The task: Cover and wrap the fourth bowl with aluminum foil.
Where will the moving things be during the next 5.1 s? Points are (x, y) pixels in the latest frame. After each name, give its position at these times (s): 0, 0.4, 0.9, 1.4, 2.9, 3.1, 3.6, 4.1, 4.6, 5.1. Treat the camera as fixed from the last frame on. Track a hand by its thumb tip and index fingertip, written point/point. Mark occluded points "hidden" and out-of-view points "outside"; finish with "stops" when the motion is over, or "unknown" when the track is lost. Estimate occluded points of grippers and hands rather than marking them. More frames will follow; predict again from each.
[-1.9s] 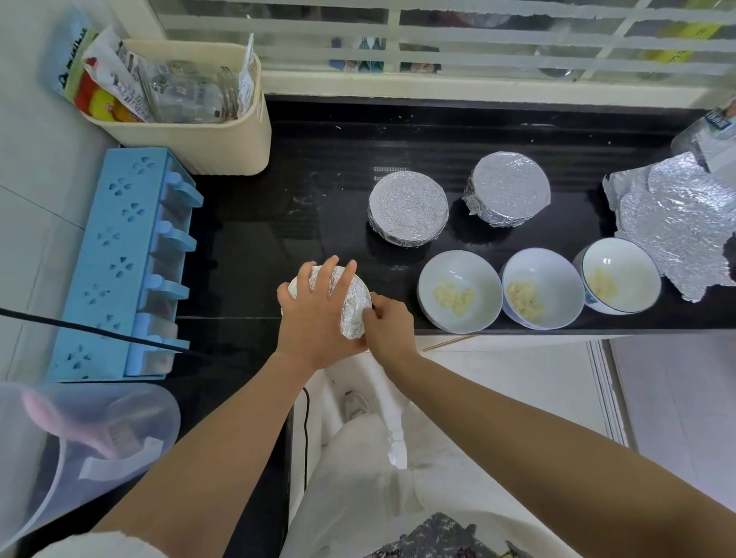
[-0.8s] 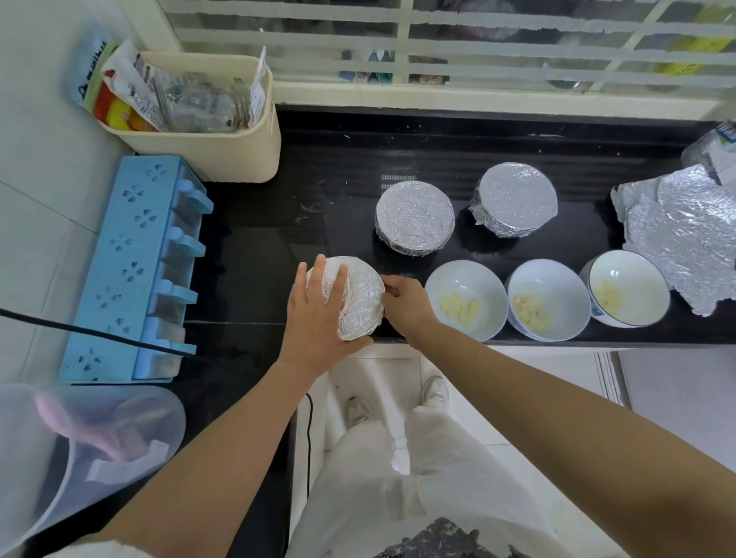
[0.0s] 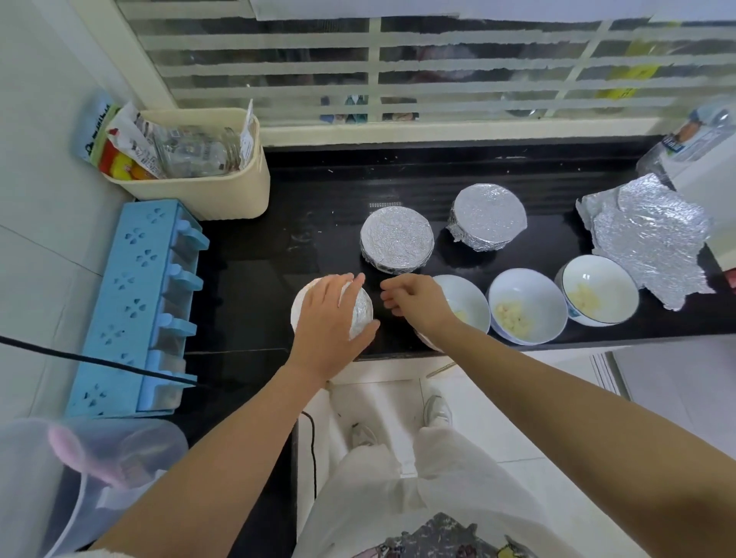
crinkled aluminum foil sheet: (653, 238) (653, 238) (653, 238) (653, 238) (660, 249) (661, 210) (593, 203) (500, 265) (443, 306) (446, 305)
left hand: (376, 319)/(359, 280) (492, 281)/(493, 277) (591, 269)/(560, 247) (593, 272)/(572, 262) (590, 275)/(572, 260) (593, 269)/(573, 252) (573, 211)/(575, 232) (481, 238)/(468, 242) (410, 288)/(379, 262) (467, 328)/(442, 277)
right hand: (400, 293)/(382, 289) (539, 268)/(519, 261) (629, 295)/(628, 274) (634, 294)/(622, 286) (684, 282)/(677, 276) (722, 232)/(709, 234) (680, 210)/(676, 205) (570, 282)/(585, 285) (498, 330)/(511, 335) (526, 324)/(515, 320)

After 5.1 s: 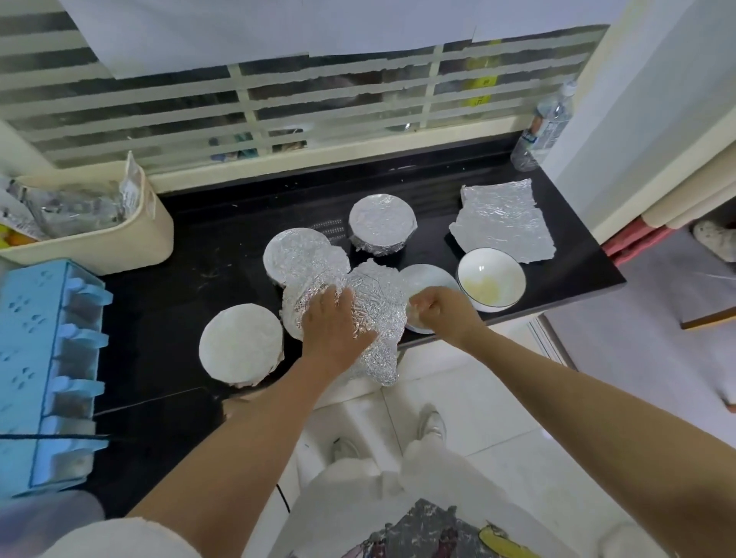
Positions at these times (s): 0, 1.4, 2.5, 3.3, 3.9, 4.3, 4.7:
crinkled aluminum foil sheet: (362, 311) (367, 309) (378, 307) (365, 312) (362, 315) (359, 317) (370, 317)
pale blue bowl with garlic: (427, 290) (440, 285) (456, 274) stops
white bowl with dark rim: (491, 280) (491, 280) (518, 267) stops
left hand: (374, 329)/(345, 286) (387, 344)/(345, 278) (402, 339)/(358, 275) (405, 330)/(354, 279) (356, 297)/(324, 292) (322, 306)/(312, 313) (351, 325)/(344, 341)
right hand: (424, 313)/(416, 312) (432, 325)/(427, 258) (488, 285)/(472, 266) (383, 323)/(366, 277) (377, 321)/(364, 276) (382, 315)/(368, 282) (377, 320)/(365, 278)

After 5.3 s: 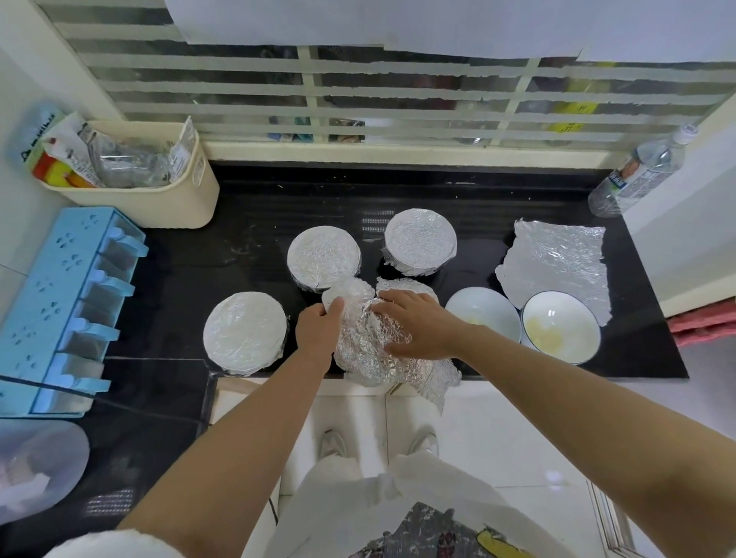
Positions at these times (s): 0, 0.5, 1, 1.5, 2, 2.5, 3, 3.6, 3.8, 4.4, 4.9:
left hand: (341, 298)/(328, 321) (318, 314)/(311, 326) (376, 328)/(364, 297) (388, 374)/(354, 300) (380, 379)/(350, 301) (378, 379)/(352, 300) (383, 387)/(384, 290) (374, 386)/(369, 291) (375, 383)/(363, 286) (377, 386)/(377, 292) (379, 379)/(373, 289)
right hand: (383, 345)/(370, 302) (377, 357)/(365, 293) (369, 357)/(367, 291) (378, 373)/(395, 297) (377, 384)/(396, 297) (375, 385)/(394, 296) (373, 387)/(395, 294) (374, 386)/(394, 295) (370, 383)/(391, 293) (382, 389)/(396, 295) (379, 387)/(395, 296)

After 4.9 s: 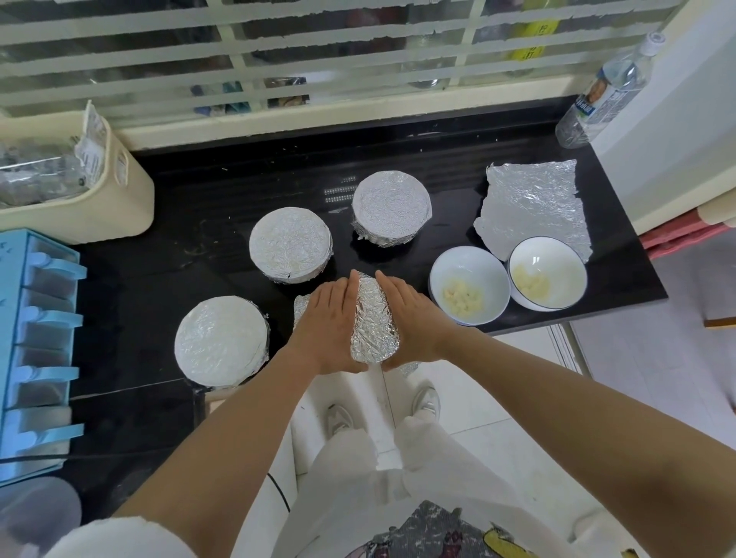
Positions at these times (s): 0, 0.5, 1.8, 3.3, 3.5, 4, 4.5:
crinkled aluminum foil sheet: (371, 322) (370, 321) (379, 320) (376, 315) (381, 305) (388, 280) (386, 259)
pale blue bowl with garlic: hidden hidden hidden hidden hidden (381, 289) (385, 270)
left hand: (375, 361)/(352, 270) (385, 373)/(353, 269) (409, 345)/(361, 276) (413, 341)/(363, 271) (420, 335)/(371, 258) (421, 279)/(381, 214) (350, 228)/(376, 232)
right hand: (377, 370)/(377, 272) (376, 346)/(382, 270) (416, 323)/(412, 310) (399, 292)/(378, 305) (397, 274)/(382, 295) (411, 249)/(381, 262) (424, 232)/(391, 246)

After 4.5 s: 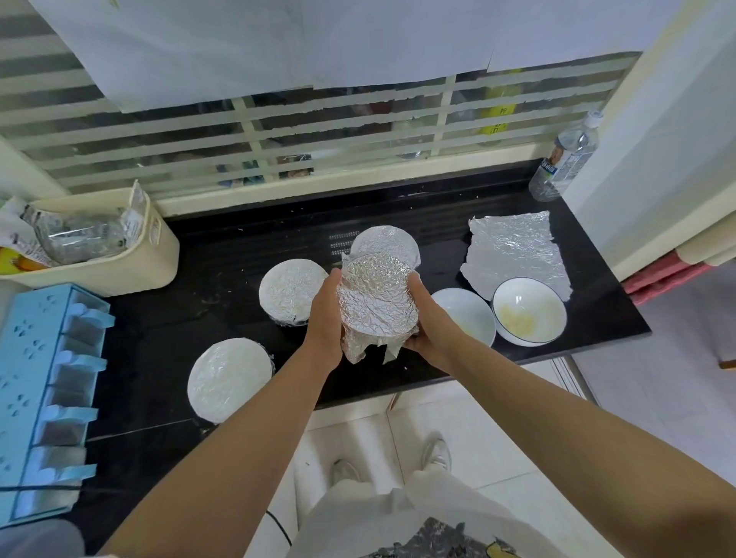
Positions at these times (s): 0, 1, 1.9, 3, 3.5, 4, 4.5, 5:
crinkled aluminum foil sheet: (377, 299) (387, 301) (388, 296) (388, 294) (388, 290) (397, 293) (392, 294) (391, 292)
pale blue bowl with garlic: (377, 308) (387, 309) (388, 306) (388, 303) (389, 300) (397, 301) (393, 302) (391, 300)
left hand: (345, 272)/(368, 276) (349, 275)/(377, 285) (348, 292)/(365, 297) (347, 311)/(360, 308) (331, 301)/(339, 304) (358, 263)/(393, 274) (354, 265)/(385, 280) (353, 262)/(392, 282)
right hand: (409, 274)/(383, 287) (422, 280)/(392, 298) (424, 276)/(394, 289) (425, 269)/(394, 280) (428, 266)/(396, 280) (432, 263)/(401, 276) (423, 266)/(395, 274) (423, 267)/(394, 275)

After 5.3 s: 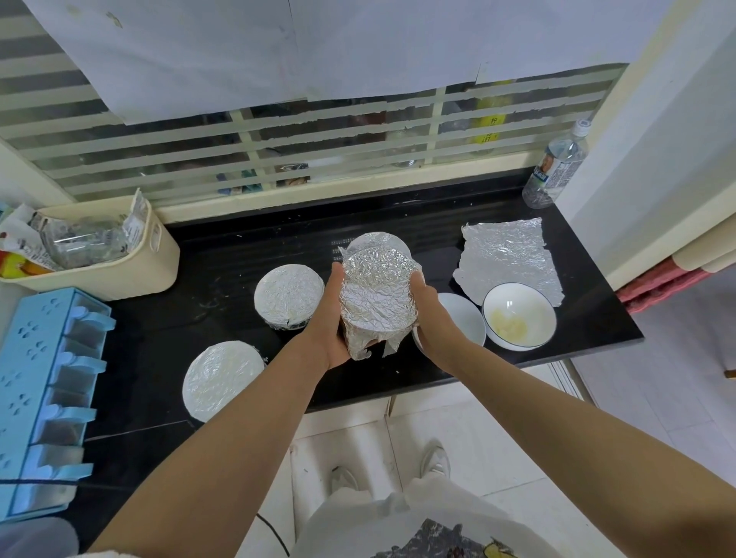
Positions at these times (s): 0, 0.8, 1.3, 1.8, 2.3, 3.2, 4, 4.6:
crinkled aluminum foil sheet: (377, 293) (374, 294) (374, 299) (375, 302) (372, 302) (362, 292) (367, 287) (376, 304)
pale blue bowl with garlic: (377, 301) (374, 302) (374, 306) (375, 309) (372, 309) (362, 301) (367, 296) (376, 312)
left hand: (342, 262)/(381, 284) (335, 265)/(372, 280) (338, 268)/(367, 284) (339, 268)/(368, 283) (334, 273)/(364, 290) (321, 270)/(352, 282) (324, 267)/(364, 271) (314, 287)/(340, 264)
right hand: (410, 267)/(396, 279) (419, 270)/(402, 254) (417, 284)/(386, 260) (410, 279)/(405, 277) (415, 291)/(402, 286) (398, 282)/(374, 290) (405, 263)/(378, 265) (407, 270)/(382, 277)

